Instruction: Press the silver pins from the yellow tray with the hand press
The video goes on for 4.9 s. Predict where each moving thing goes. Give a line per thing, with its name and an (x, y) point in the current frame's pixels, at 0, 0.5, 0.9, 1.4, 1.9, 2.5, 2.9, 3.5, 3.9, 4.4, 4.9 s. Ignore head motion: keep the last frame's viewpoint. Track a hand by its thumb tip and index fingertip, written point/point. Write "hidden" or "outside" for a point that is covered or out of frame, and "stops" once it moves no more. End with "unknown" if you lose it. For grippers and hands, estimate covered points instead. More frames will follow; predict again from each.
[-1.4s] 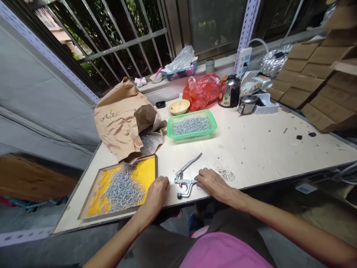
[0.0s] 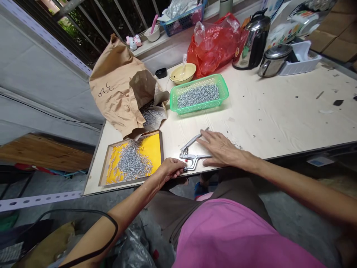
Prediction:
silver hand press pliers: (193, 156) (193, 155) (201, 151) (201, 148) (190, 158) (190, 156) (190, 154) (187, 147) (187, 147) (190, 145) (195, 151)
left hand: (189, 165)/(184, 168) (187, 162)/(184, 164) (203, 158)/(203, 144) (203, 152)/(202, 145) (217, 175)/(219, 164) (154, 170)/(156, 165) (164, 166)/(166, 164) (141, 161)/(143, 160) (142, 161)/(145, 165) (147, 153)/(147, 155) (190, 159)/(187, 163)
right hand: (204, 162)/(198, 142) (204, 158)/(204, 146) (208, 158)/(207, 146) (205, 149)/(205, 144) (190, 155)/(190, 155) (195, 166)/(195, 165) (201, 157)/(197, 157) (194, 174)/(197, 177) (192, 115)/(187, 119) (203, 150)/(198, 152) (206, 155)/(204, 156)

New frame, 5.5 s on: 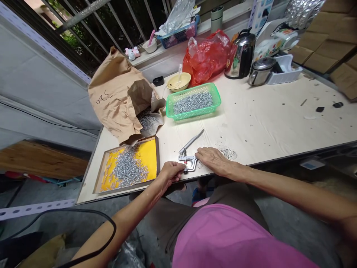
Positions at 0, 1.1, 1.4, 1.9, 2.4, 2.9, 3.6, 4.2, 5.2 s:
silver hand press pliers: (191, 156) (192, 158) (197, 155) (201, 152) (200, 152) (187, 162) (185, 169) (187, 169) (190, 163)
left hand: (190, 165)/(183, 170) (189, 167)/(183, 175) (197, 162)/(195, 149) (202, 158)/(201, 148) (202, 156)/(199, 150) (220, 178)/(215, 163) (187, 174)/(188, 168) (138, 165)/(141, 168) (185, 168)/(181, 174)
right hand: (201, 159)/(200, 161) (201, 161)/(196, 148) (205, 164)/(195, 146) (207, 157)/(206, 151) (204, 154)/(203, 149) (197, 140)/(198, 140) (165, 145)/(166, 147) (186, 141)/(186, 139) (206, 163)/(206, 163)

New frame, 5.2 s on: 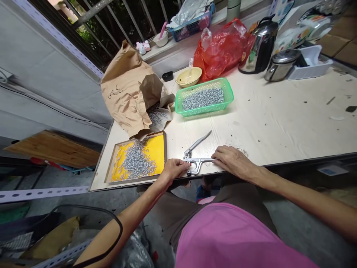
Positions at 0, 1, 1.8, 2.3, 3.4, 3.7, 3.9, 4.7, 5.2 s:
silver hand press pliers: (197, 159) (198, 159) (198, 158) (207, 153) (193, 161) (192, 162) (190, 164) (191, 167) (191, 162)
left hand: (192, 164)/(188, 170) (195, 168)/(186, 174) (191, 165)/(187, 171) (208, 161)/(207, 144) (226, 178)/(221, 162) (226, 179)/(221, 164) (227, 181)/(220, 165) (143, 155)/(147, 153) (156, 153)/(157, 154)
right hand: (215, 160)/(214, 161) (215, 164)/(212, 156) (212, 160)/(211, 151) (215, 161)/(211, 146) (208, 143)/(209, 142) (197, 149)/(196, 147) (187, 170)/(188, 169) (192, 106)/(192, 101) (206, 160)/(205, 161)

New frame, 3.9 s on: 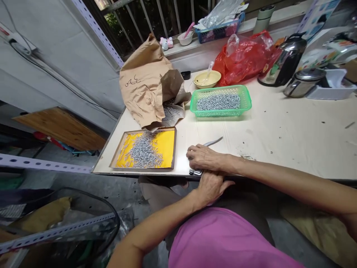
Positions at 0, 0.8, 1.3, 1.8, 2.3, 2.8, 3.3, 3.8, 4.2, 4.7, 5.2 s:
silver hand press pliers: (199, 163) (201, 165) (201, 161) (203, 159) (205, 159) (205, 160) (206, 159) (205, 159) (206, 158) (218, 158) (218, 151)
left hand: (234, 185)/(229, 169) (152, 146)/(156, 145) (166, 146)/(166, 147) (197, 163)/(191, 167) (200, 167)/(190, 168) (200, 167)/(189, 170) (200, 167)/(191, 169) (201, 167)/(190, 169) (199, 166)/(190, 170) (218, 165)/(221, 150) (217, 154)/(214, 151)
right hand: (194, 167)/(196, 167) (213, 106)/(213, 100) (217, 161)/(215, 162) (217, 166)/(216, 165) (219, 166)/(217, 166) (219, 166)/(219, 167) (219, 168)/(216, 144) (221, 173)/(214, 144) (219, 167)/(217, 152) (220, 167)/(219, 152) (222, 152)/(223, 153)

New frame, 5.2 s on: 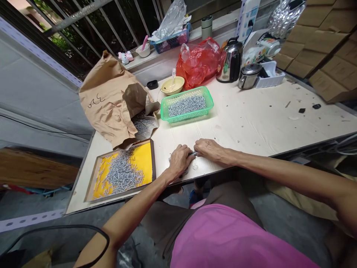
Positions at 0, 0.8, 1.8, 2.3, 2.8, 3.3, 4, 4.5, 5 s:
silver hand press pliers: (194, 155) (180, 164) (177, 166) (181, 162) (184, 162) (185, 164) (184, 164) (191, 159) (191, 161)
silver pin: hidden hidden hidden (150, 157) (176, 171) (177, 174) (176, 174) hidden hidden
left hand: (194, 157)/(191, 155) (209, 174)/(205, 162) (126, 162)/(131, 162) (149, 158)/(150, 160) (179, 169)/(174, 176) (180, 172)/(176, 177) (176, 170)/(173, 178) (191, 165)/(191, 156) (191, 165)/(190, 161)
right hand: (198, 154)/(199, 155) (185, 150)/(185, 150) (178, 133)/(177, 133) (194, 164)/(194, 164) (198, 164)/(197, 165) (196, 167)/(195, 159) (196, 165)/(196, 154) (196, 163)/(196, 158) (197, 162)/(196, 163)

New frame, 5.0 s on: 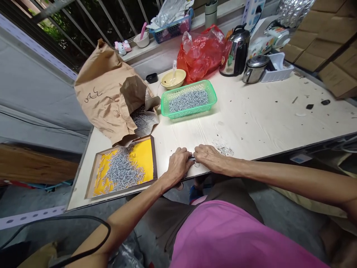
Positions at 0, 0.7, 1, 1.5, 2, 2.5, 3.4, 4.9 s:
silver hand press pliers: (192, 158) (181, 165) (181, 166) (185, 168) (185, 168) (184, 165) (185, 163) (185, 162)
silver pin: hidden hidden hidden hidden hidden (144, 158) (178, 174) (177, 174)
left hand: (193, 162)/(191, 158) (212, 178)/(207, 162) (211, 180)/(208, 166) (131, 164)/(136, 162) unknown
right hand: (198, 159)/(198, 160) (184, 148)/(184, 149) (170, 177)/(171, 178) (167, 106)/(169, 106) (195, 156)/(194, 155) (201, 165)/(201, 166) (206, 163)/(200, 164) (199, 167)/(190, 144)

